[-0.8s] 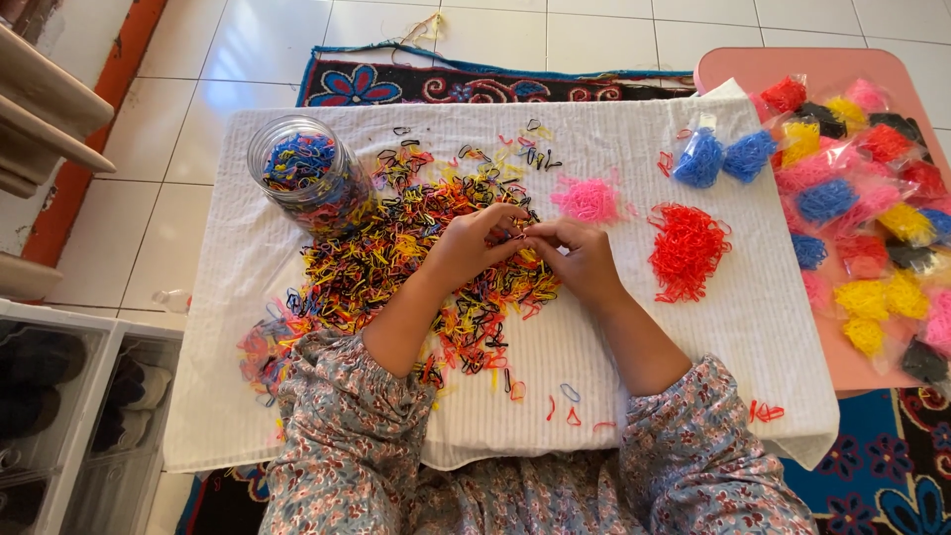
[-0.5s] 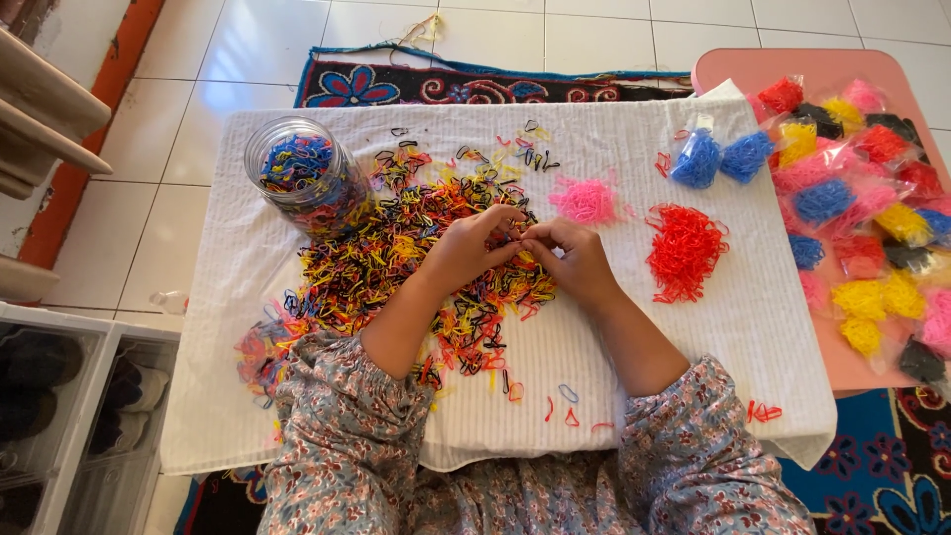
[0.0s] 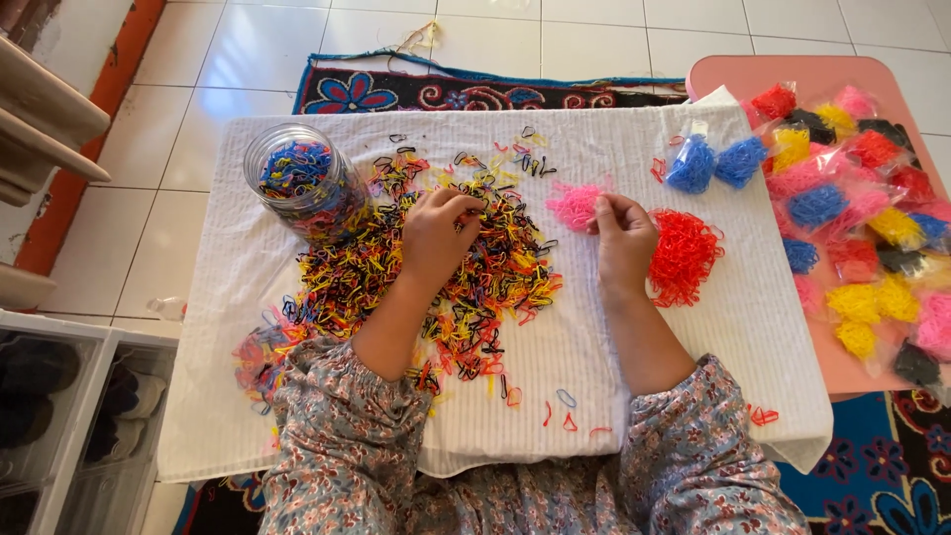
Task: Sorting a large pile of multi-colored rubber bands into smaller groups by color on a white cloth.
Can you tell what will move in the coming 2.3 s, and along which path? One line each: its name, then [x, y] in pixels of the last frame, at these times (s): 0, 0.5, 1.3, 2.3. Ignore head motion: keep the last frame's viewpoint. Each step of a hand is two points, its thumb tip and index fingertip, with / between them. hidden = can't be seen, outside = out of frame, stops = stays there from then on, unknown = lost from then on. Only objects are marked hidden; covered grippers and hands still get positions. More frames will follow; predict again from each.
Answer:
left hand: [472, 217]/[480, 207] [440, 200]/[450, 186] [457, 226]/[459, 218] [486, 213]/[489, 207]
right hand: [599, 201]/[598, 197] [610, 197]/[613, 184] [653, 199]/[653, 180] [580, 206]/[558, 227]

